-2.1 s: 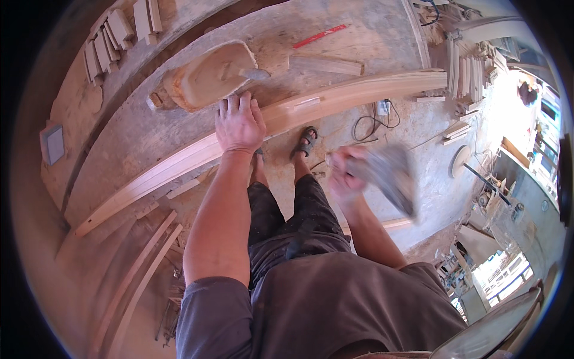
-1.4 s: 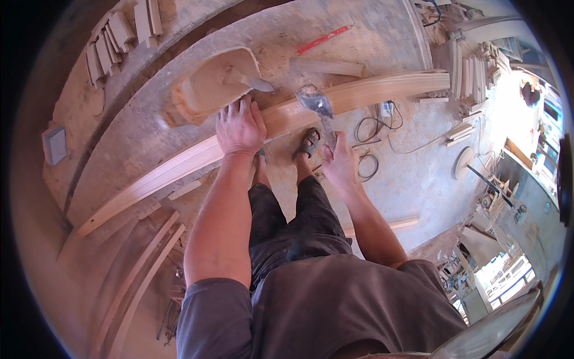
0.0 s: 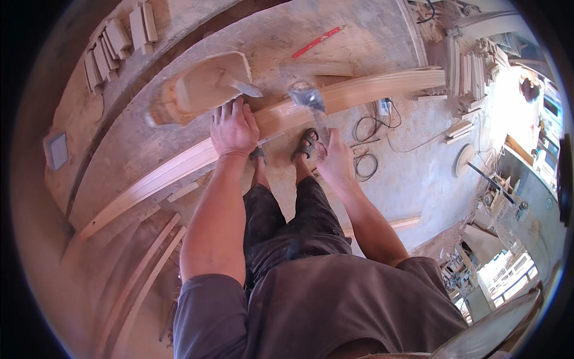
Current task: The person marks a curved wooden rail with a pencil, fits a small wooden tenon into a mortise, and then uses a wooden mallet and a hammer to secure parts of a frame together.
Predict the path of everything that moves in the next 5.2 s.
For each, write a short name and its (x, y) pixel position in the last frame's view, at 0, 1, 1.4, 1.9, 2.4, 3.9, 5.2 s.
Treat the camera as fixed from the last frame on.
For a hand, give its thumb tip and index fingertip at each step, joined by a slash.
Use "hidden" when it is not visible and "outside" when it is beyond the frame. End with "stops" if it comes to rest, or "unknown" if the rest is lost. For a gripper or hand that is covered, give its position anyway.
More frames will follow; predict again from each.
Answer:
hatchet with wooden handle: (317, 113) (324, 109) (386, 54) (382, 43) (391, 46) stops
left hand: (248, 107)/(244, 99) (248, 106)/(244, 98) (248, 108)/(243, 100) (249, 112)/(245, 103) (256, 111)/(251, 103) (258, 114)/(251, 106) (244, 109)/(239, 105)
right hand: (321, 145)/(328, 137) (328, 147)/(336, 139) (391, 82)/(393, 82) (380, 50)/(376, 40) outside outside (313, 105)/(303, 103)

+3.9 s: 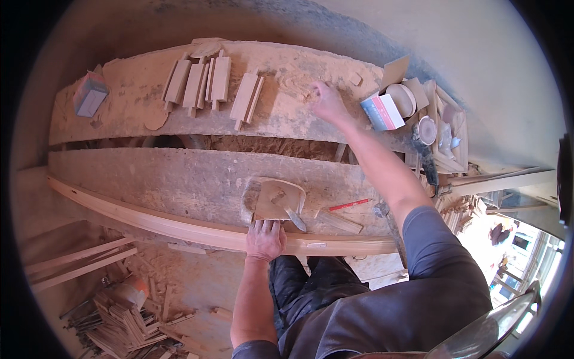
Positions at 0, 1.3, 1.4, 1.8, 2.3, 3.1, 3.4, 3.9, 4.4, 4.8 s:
short flat wooden strip: (340, 221) (340, 221) (340, 221) (337, 218) (340, 236) (336, 237) (347, 240) (346, 242) (330, 255) (341, 258)
left hand: (282, 230)/(279, 221) (276, 223)/(273, 216) stops
right hand: (312, 99)/(313, 86) (323, 244)/(318, 240) (320, 246)/(316, 242) (351, 226)/(352, 217) (353, 243)/(342, 231) (352, 242)/(339, 234) (361, 242)/(350, 233) (355, 246)/(345, 236) (338, 261)/(329, 250) (348, 267)/(342, 253)

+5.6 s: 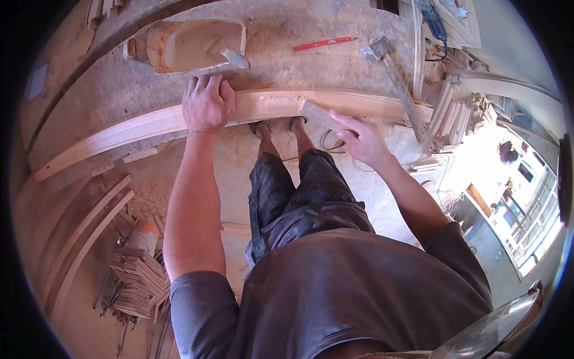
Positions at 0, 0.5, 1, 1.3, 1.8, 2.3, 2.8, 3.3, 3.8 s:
red carpenter's pencil: (324, 43) (324, 43) (324, 43) (324, 43) (324, 43) (324, 43) (335, 37) (212, 166) (105, 188)
short flat wooden strip: (328, 121) (337, 133) (326, 160) (315, 199) (257, 196) (170, 128) (133, 143) (86, 169) (63, 197)
left hand: (222, 84)/(221, 76) (227, 78)/(224, 72) (334, 170)/(337, 159) (306, 201)/(315, 183) (246, 200)/(249, 166) (176, 140)/(179, 133) (137, 155)/(136, 161) (85, 178)/(85, 173) (64, 202)/(61, 197)
right hand: (342, 133)/(331, 113) (354, 150)/(353, 141) (349, 184)/(350, 179) (349, 230)/(357, 224) (316, 177)/(317, 175) (333, 42)/(326, 24) (338, 47)/(342, 37) (232, 157)/(235, 150) (125, 181)/(122, 176)

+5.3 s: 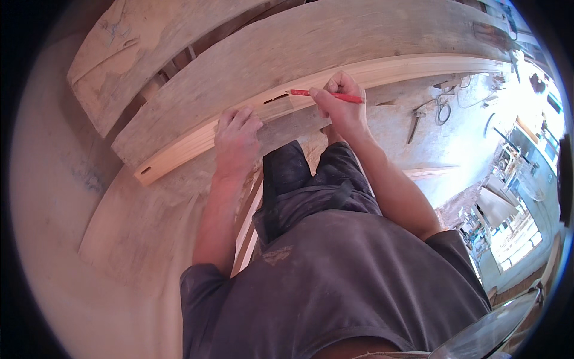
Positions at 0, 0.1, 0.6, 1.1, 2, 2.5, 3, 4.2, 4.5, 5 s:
red carpenter's pencil: (326, 95) (318, 93) (304, 98) (300, 99) (301, 95) (332, 57) (343, 70) hidden hidden hidden
short flat wooden strip: (267, 113) (268, 113) (264, 113) (264, 113) (264, 113) (274, 109) (379, 102) (510, 68) stops
left hand: (258, 126)/(256, 122) (258, 127)/(258, 122) (258, 127)/(258, 122) (258, 133)/(261, 123) (257, 132)/(261, 124) (258, 125)/(262, 122) (367, 111)/(365, 107) (508, 71)/(508, 67) (510, 72)/(511, 69) (511, 68)/(512, 66)
right hand: (314, 90)/(324, 96) (308, 88)/(313, 92) (283, 100)/(283, 101) (282, 101)/(281, 101) (286, 103)/(285, 107) (345, 62)/(345, 59) (414, 130)/(412, 124) (508, 73)/(511, 74) (501, 75)/(500, 66) (494, 65)/(492, 61)

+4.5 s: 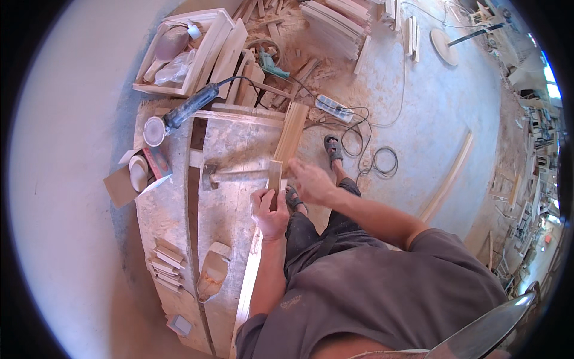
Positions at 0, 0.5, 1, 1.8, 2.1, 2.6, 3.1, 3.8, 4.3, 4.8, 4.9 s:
short flat wooden strip: (274, 180) (293, 109) (298, 108) (295, 105) (297, 108) (296, 110) (296, 110) (303, 104) stops
wooden frame bow saw: hidden hidden (251, 89) (312, 87) (331, 85) (373, 99) (390, 107) (365, 82) (371, 54) (341, 74) (340, 74)
left hand: (281, 194)/(274, 191) (300, 120)/(294, 119) (305, 122)/(298, 116) (302, 117)/(296, 114) (301, 124)/(294, 116) (403, 136)/(398, 118) (402, 139)/(397, 128) (301, 111)/(294, 106) (300, 108)/(298, 110) (298, 111)/(296, 115) (298, 112)/(296, 116)
right hand: (300, 185)/(291, 166) (320, 103)/(314, 99) (250, 82)/(242, 80) (335, 86)/(333, 83) (370, 95)/(367, 91) (419, 107)/(410, 100) (403, 127)/(399, 125) (399, 131)/(401, 124) (417, 114)/(417, 122) (404, 127)/(406, 134) (404, 128)/(407, 134)

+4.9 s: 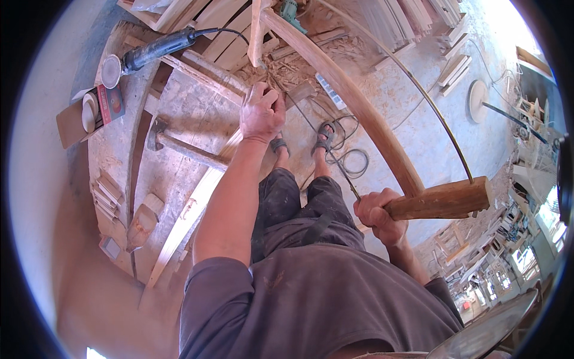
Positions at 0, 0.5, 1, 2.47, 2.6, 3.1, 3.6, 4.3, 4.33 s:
wooden frame bow saw: (352, 97) (356, 98) (357, 105) (363, 100) (347, 80) (339, 82) (348, 94) (358, 102) (353, 96)
left hand: (281, 98)/(277, 102) (280, 96)/(276, 101) (282, 96)/(277, 102) (274, 91)/(271, 93) (275, 90)/(272, 92) (273, 91)/(270, 93) (270, 93)/(265, 94) (274, 92)/(271, 93) (274, 91)/(270, 93)
right hand: (377, 216)/(376, 215) (381, 215)/(381, 218) (370, 216)/(373, 220) (375, 219)/(380, 225) (356, 178)/(363, 186) (347, 179)/(355, 196) (352, 190)/(359, 200) (365, 208)/(370, 221) (357, 193)/(362, 206)

